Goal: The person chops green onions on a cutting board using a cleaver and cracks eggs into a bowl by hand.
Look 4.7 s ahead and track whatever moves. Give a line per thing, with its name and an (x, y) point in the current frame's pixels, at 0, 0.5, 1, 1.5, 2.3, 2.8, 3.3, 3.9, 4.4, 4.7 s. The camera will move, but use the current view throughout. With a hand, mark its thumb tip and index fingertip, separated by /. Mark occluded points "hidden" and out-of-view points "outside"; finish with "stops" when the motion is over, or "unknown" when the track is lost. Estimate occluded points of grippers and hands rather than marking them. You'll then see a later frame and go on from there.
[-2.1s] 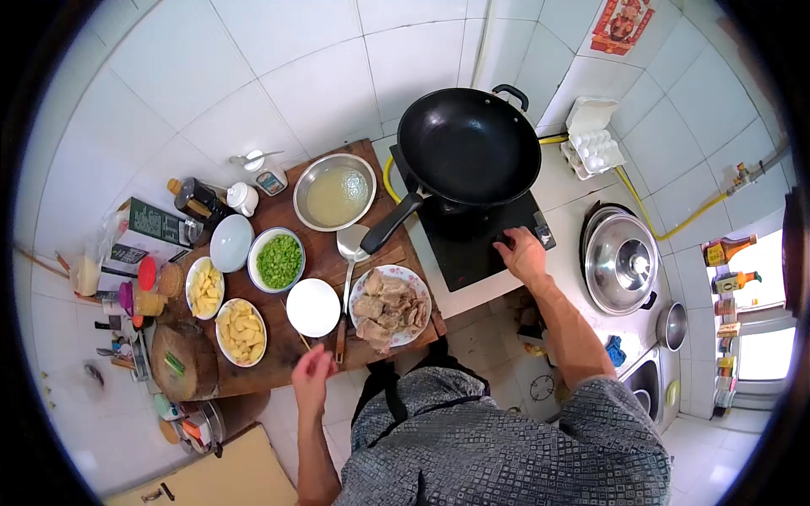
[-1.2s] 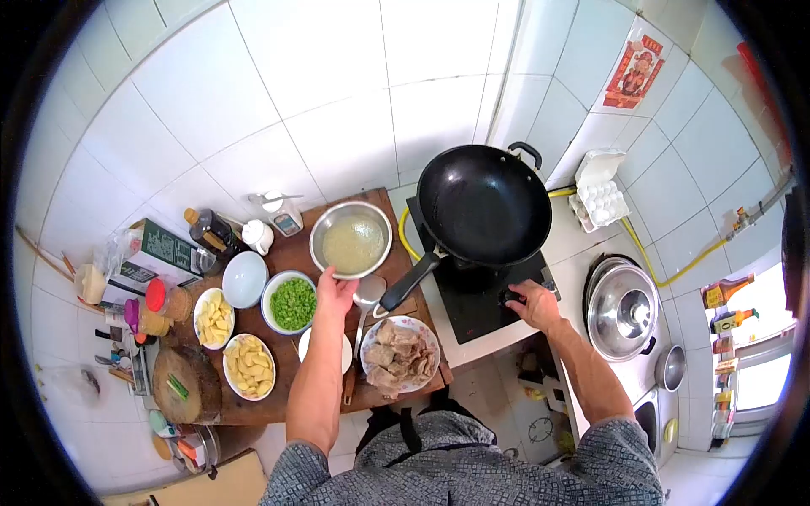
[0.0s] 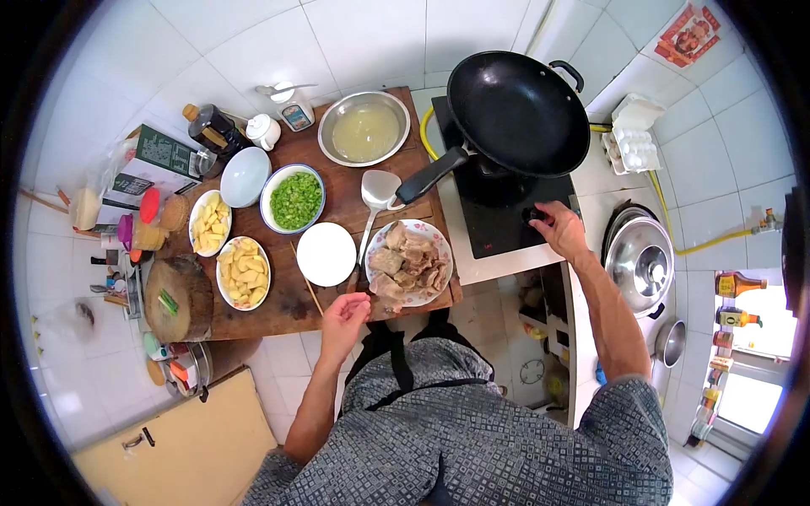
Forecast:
left hand: (365, 304)/(366, 296) (365, 305)/(365, 297) (366, 312)/(366, 305) (378, 319)/(376, 312) (401, 307)/(400, 314) (395, 312)/(395, 314) (392, 307)/(393, 311) (386, 302)/(387, 306) (385, 300)/(387, 302) (379, 298)/(383, 301)
right hand: (534, 224)/(539, 206) (535, 225)/(539, 206) (534, 224)/(538, 207) (534, 224)/(539, 206) (535, 225)/(539, 205) (538, 254)/(550, 237) (501, 298)/(511, 281) (487, 304)/(493, 287) (483, 312)/(488, 296) (481, 311)/(484, 294)

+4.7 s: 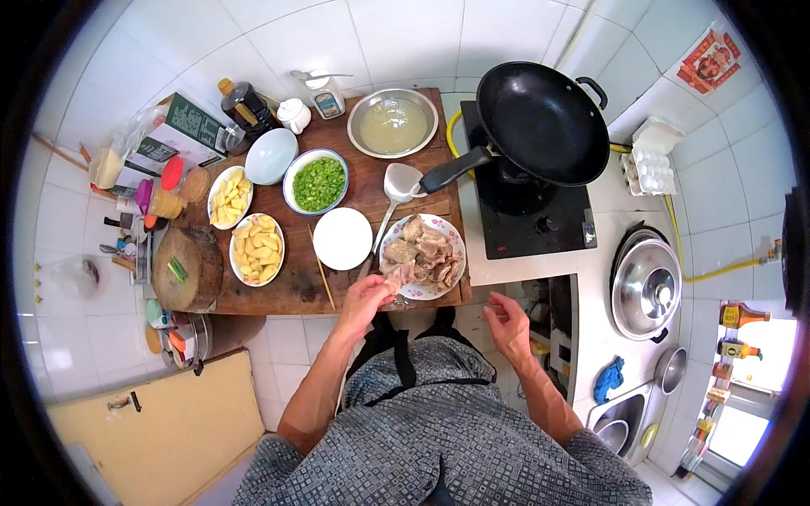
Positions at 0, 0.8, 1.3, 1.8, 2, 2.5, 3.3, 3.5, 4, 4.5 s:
small piece of cooked meat: (397, 278) (397, 291) (406, 293) stops
left hand: (390, 285)/(394, 289) (392, 301)/(393, 302) (403, 303)/(397, 299) (398, 305)/(395, 304) (400, 305)/(398, 302) (404, 306)/(404, 306) (413, 303)/(412, 299) (413, 306)/(411, 302) (419, 298)/(403, 299) (411, 299)/(396, 297)
right hand: (488, 311)/(493, 295) (417, 297)/(415, 282) (435, 301)/(435, 288) (447, 299)/(447, 285) (449, 299)/(449, 284) (456, 306)/(458, 293) (463, 312)/(465, 299) stops

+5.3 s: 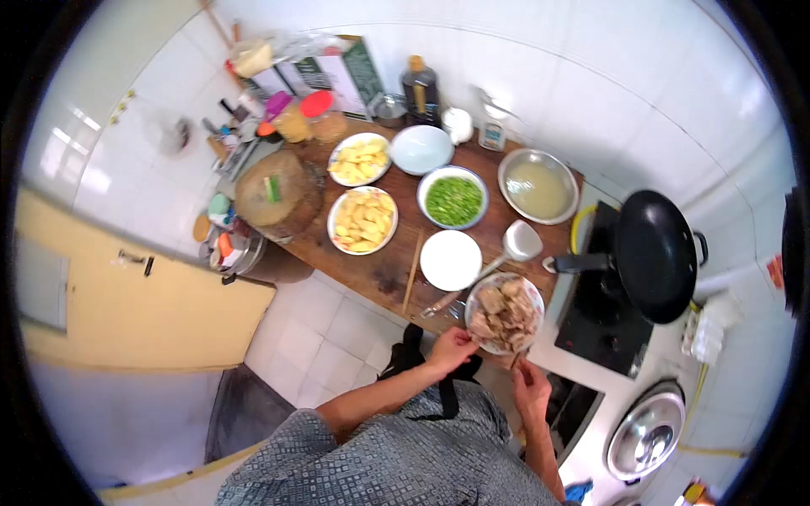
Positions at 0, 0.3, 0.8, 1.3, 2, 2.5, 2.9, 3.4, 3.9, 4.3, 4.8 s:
steel cleaver with black handle: (229, 108) (229, 108) (229, 108) (229, 108) (229, 108) (229, 108) (227, 110) (205, 90) (260, 120) (424, 274) (493, 366)
left hand: (479, 342)/(470, 340) (476, 340)/(471, 341) (474, 345)/(472, 342) (460, 347)/(459, 342) (279, 259)/(287, 259) (207, 220)/(213, 219) (190, 242)/(197, 242) (187, 233)/(193, 234) (210, 189)/(217, 191) (298, 228)/(307, 226) (467, 358)/(466, 346)
right hand: (517, 372)/(522, 361) (506, 360)/(511, 348) (505, 382)/(516, 372) (433, 448)/(444, 443) (399, 339)/(407, 339) (220, 157)/(224, 146) (221, 110)/(231, 99) (200, 82)/(207, 75) (235, 155)/(241, 162) (378, 324)/(391, 325) (479, 416)/(494, 405)

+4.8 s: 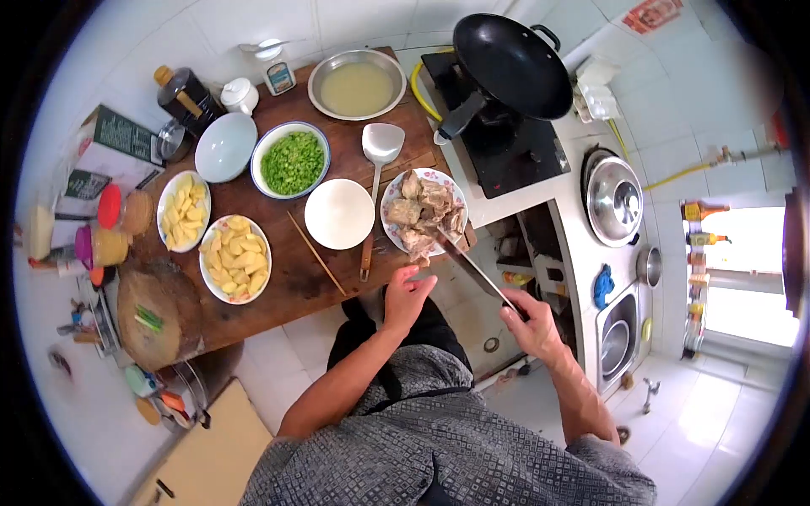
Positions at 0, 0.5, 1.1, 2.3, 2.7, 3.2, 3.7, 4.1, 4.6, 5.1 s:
steel cleaver with black handle: (466, 263) (454, 250) (436, 250) (442, 252) (453, 250) (449, 246) (429, 264) (381, 292) (306, 330) (188, 295)
small piece of cooked meat: (419, 257) (419, 256) (421, 261) (522, 338) hidden hidden hidden hidden hidden hidden
left hand: (433, 276)/(421, 268) (428, 260)/(426, 262) (420, 259)/(422, 262) (516, 340)/(519, 331) (699, 444)/(695, 437) (461, 397)/(438, 403) (335, 494)/(319, 461) outside/(274, 475) (268, 467)/(269, 454) (253, 470)/(258, 460)
right hand: (501, 311)/(502, 291) (504, 263)/(493, 253) (485, 251)/(472, 243) (497, 258)/(484, 247) (506, 260)/(493, 249) (505, 259)/(494, 248) (481, 270)/(466, 261) (436, 299)/(423, 290) (357, 345)/(371, 352) (225, 295)/(235, 317)

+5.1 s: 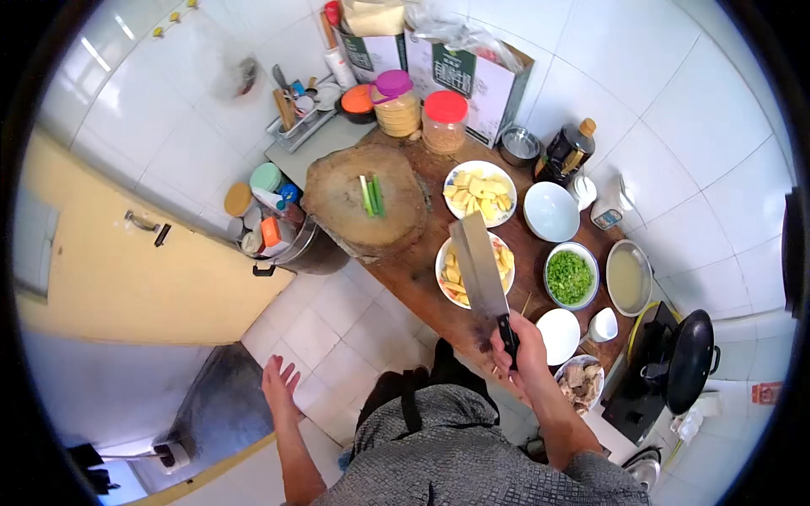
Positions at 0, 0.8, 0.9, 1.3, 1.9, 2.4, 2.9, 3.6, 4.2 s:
steel cleaver with black handle: (480, 268) (428, 230) (433, 239) (459, 259) (486, 340) (413, 457) outside outside outside
left hand: (272, 361)/(277, 356) (239, 277)/(247, 280) (239, 261)/(248, 265) (265, 219)/(274, 223) (346, 150)/(358, 151) (451, 213)/(465, 213) (485, 385)/(499, 378) outside outside
right hand: (514, 313)/(499, 328) (445, 274)/(428, 281) (447, 285)/(431, 290) (465, 313)/(450, 303) (458, 385)/(459, 369) (368, 462)/(379, 451) outside outside outside

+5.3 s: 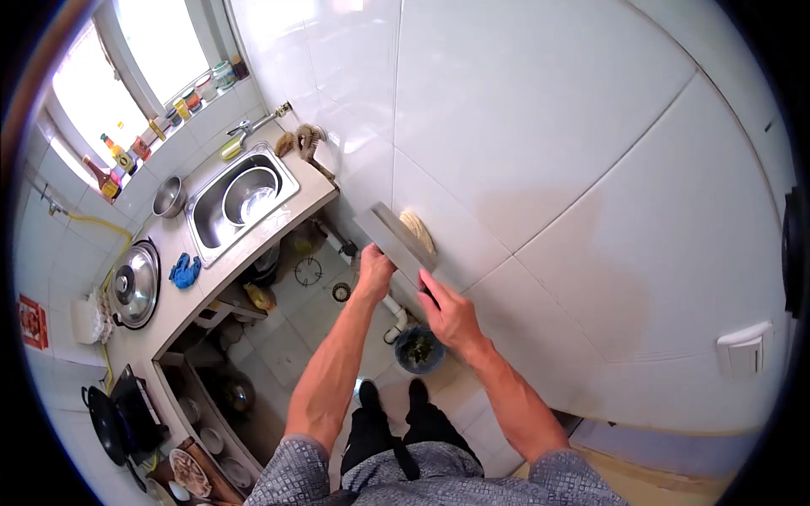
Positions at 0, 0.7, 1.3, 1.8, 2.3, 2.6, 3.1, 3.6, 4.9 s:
steel cleaver with black handle: (395, 244) (428, 247) (457, 331) (471, 354) (471, 351) (421, 353) (328, 450) outside (357, 471)
pale yellow rag: (418, 231) (418, 231) (418, 231) (415, 234) (376, 254) (364, 383) (332, 474) outside outside
left hand: (403, 246)/(404, 240) (402, 242)/(403, 234) (411, 235)/(400, 218) (406, 225)/(400, 213) (354, 258)/(352, 248) (357, 393)/(349, 376) (319, 481)/(320, 471) outside outside
right hand: (420, 297)/(423, 273) (459, 294)/(451, 286) (484, 379)/(476, 369) (496, 395)/(485, 387) (513, 389)/(499, 409) (469, 381)/(472, 413) (391, 459)/(413, 489) outside (400, 472)/(413, 494)

